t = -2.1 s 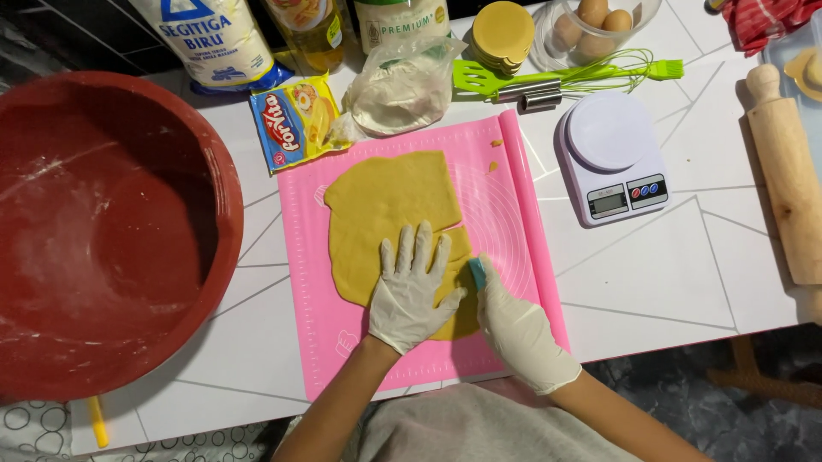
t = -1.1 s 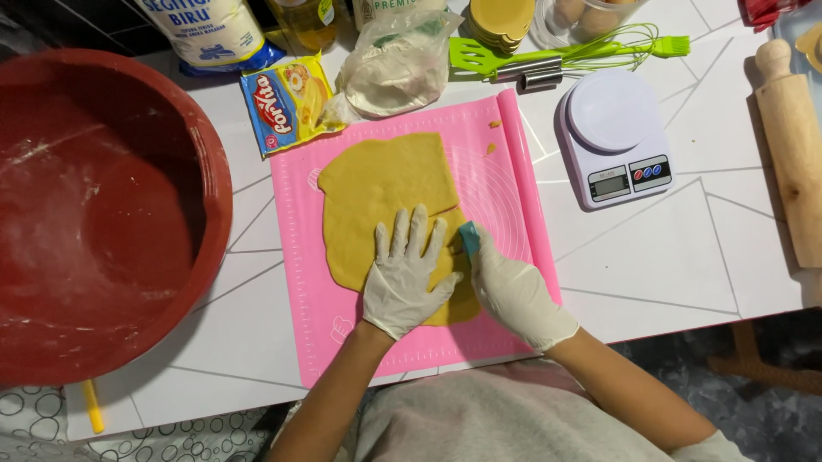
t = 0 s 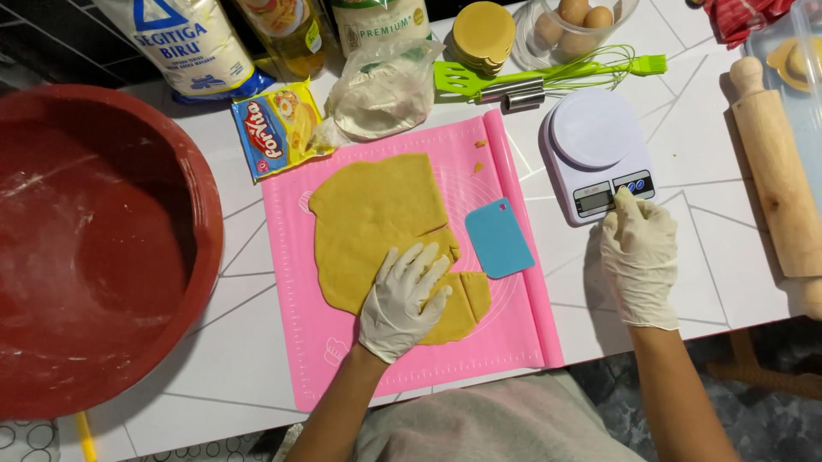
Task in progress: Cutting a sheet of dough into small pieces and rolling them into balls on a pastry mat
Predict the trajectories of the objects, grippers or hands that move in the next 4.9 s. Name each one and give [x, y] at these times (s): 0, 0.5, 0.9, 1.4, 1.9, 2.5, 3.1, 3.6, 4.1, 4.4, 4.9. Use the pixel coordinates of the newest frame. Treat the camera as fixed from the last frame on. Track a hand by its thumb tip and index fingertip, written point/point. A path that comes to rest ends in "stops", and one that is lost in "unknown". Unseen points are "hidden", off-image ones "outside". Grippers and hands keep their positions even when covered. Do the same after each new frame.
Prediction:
wedge-shaped yellow dough piece: [477, 294] [477, 294] [477, 294] [477, 294] [477, 294] [477, 294] [477, 294] [477, 294] [474, 299] [495, 279] [607, 128]
left hand: [447, 287]/[445, 261] [428, 275]/[430, 257] [426, 276]/[429, 257] [427, 276]/[429, 255] [428, 276]/[430, 257] [431, 279]/[431, 257] [431, 279]/[431, 257] [429, 278]/[432, 255] stops
right hand: [612, 204]/[610, 210] [614, 222]/[620, 187] [611, 217]/[620, 188] [578, 220]/[580, 197] [612, 220]/[621, 184] [608, 220]/[626, 183] [609, 223]/[625, 183] [506, 249]/[502, 237] [477, 293]/[486, 291] [496, 280]/[500, 272] [632, 119]/[636, 127]

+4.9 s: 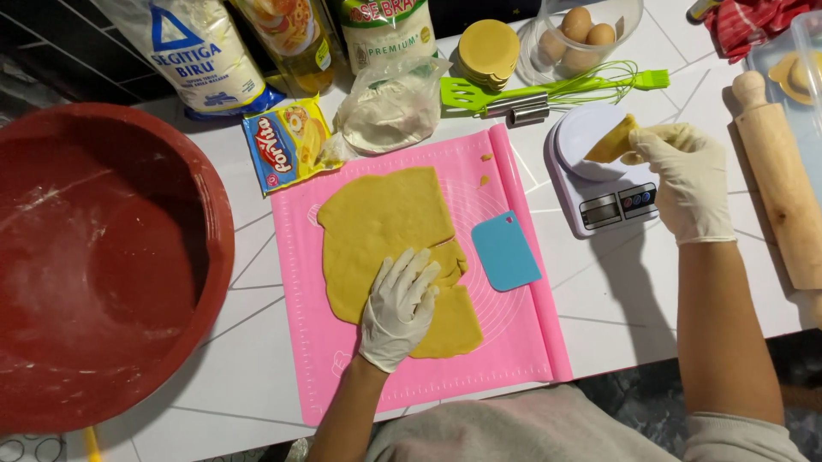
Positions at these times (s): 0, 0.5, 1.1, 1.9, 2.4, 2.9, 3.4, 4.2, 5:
blue plastic dough scraper: [506, 252] [506, 252] [506, 252] [490, 251] [471, 252] [445, 244] [433, 239] [437, 236] [444, 247]
wedge-shaped yellow dough piece: [611, 141] [595, 141] stops
right hand: [636, 133]/[641, 140] [663, 112]/[663, 128] [565, 211]/[562, 208] [480, 281]/[516, 236] [485, 272]/[493, 260] [460, 273]/[455, 245] [452, 261]/[449, 240] [458, 265]/[451, 244] [464, 277]/[456, 253]

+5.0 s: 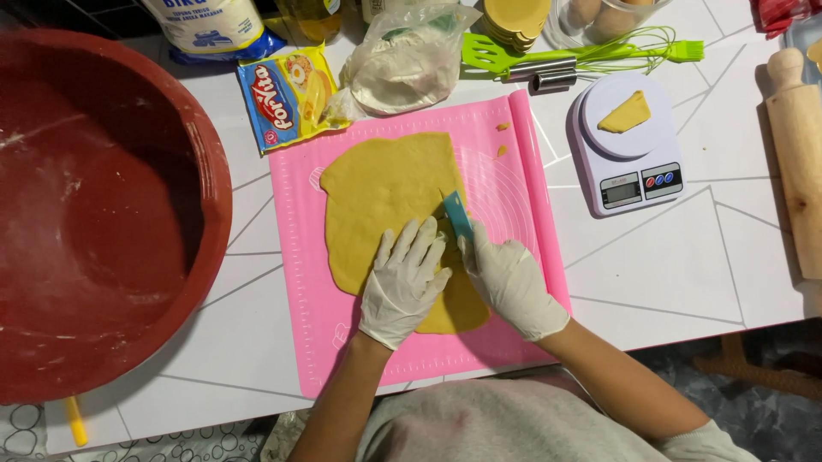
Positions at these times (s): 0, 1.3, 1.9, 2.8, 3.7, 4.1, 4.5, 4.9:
blue plastic dough scraper: [459, 219] [467, 269] [494, 223] [462, 227] [453, 212] [439, 214] [429, 217] [460, 208]
left hand: [451, 268]/[444, 238] [416, 252]/[410, 220] [420, 254]/[410, 220] [424, 256]/[411, 219] [425, 256]/[409, 220] [421, 252]/[402, 218] stops
right hand: [475, 252]/[471, 226] [512, 253]/[492, 260] [521, 235]/[509, 234] [479, 260]/[476, 208] [478, 201]/[465, 206] [470, 206]/[453, 211] [471, 211]/[452, 214] [502, 200]/[490, 207]

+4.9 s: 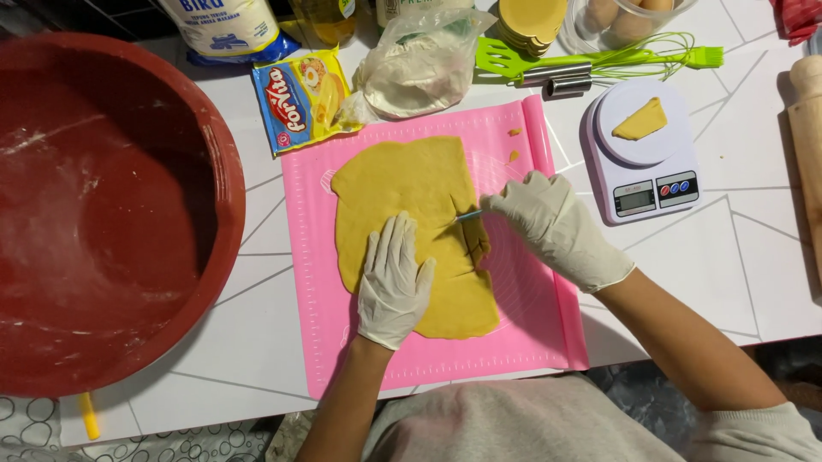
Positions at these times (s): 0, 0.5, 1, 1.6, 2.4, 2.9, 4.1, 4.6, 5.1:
blue plastic dough scraper: [471, 214] [522, 198] stops
scored yellow dough strip: [475, 244] [475, 244] [475, 241] [475, 244] [672, 138] [670, 139] [664, 141] [661, 122] [646, 121]
right hand: [513, 206]/[502, 212] [533, 197]/[539, 168] [494, 241]/[485, 227] [484, 243]/[474, 223] [689, 138]/[699, 117] [743, 141]/[736, 137] [687, 128]/[684, 124] [680, 108]/[687, 116] [519, 219]/[541, 174]

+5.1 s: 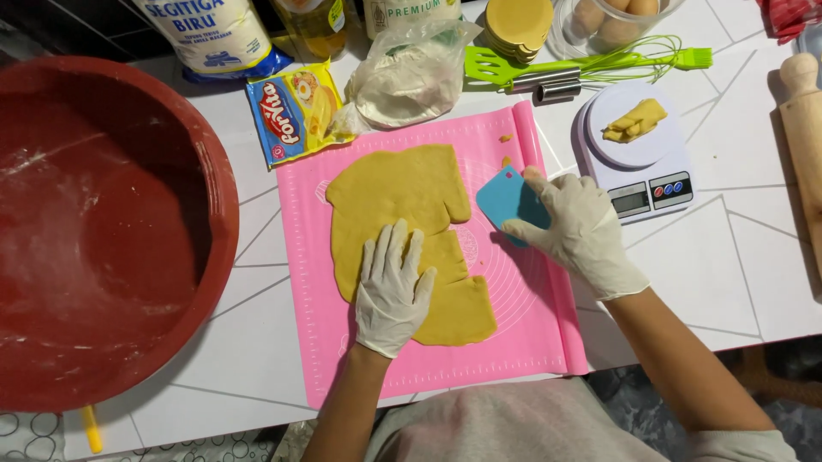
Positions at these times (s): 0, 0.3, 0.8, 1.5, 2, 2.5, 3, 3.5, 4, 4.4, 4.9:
blue plastic dough scraper: [514, 204] [500, 198] [433, 197] [454, 202] [483, 176] [447, 184] [448, 180] [428, 186] [415, 203] [436, 204] [466, 191]
right hand: [512, 225]/[533, 180] [510, 212]/[518, 204] [451, 194]/[463, 195] [489, 193]/[478, 197] [494, 186]/[512, 199] [455, 198]/[467, 196] [455, 180]/[472, 186] [456, 185]/[453, 182] [452, 193]/[447, 198] [484, 187]/[469, 197] [484, 199]/[496, 183]

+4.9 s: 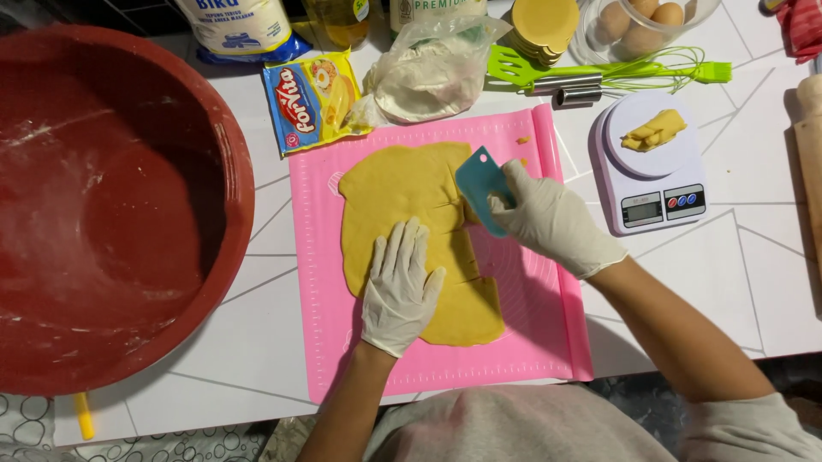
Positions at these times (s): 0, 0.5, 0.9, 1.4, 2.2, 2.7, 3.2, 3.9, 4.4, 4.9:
blue plastic dough scraper: [485, 190] [459, 176] [475, 232] [488, 184] [524, 180] stops
small square yellow dough piece: [470, 214] [470, 214] [470, 214] [470, 214] [474, 213] [497, 215] [677, 150] [663, 154] stops
right hand: [498, 199]/[512, 183] [477, 211]/[480, 169] [499, 271]/[491, 221] [499, 199]/[506, 188] [482, 227]/[486, 203] [492, 225]/[501, 211] [690, 146]/[694, 138] [767, 120]/[764, 124] [772, 118]/[761, 130] [679, 165]/[661, 125]

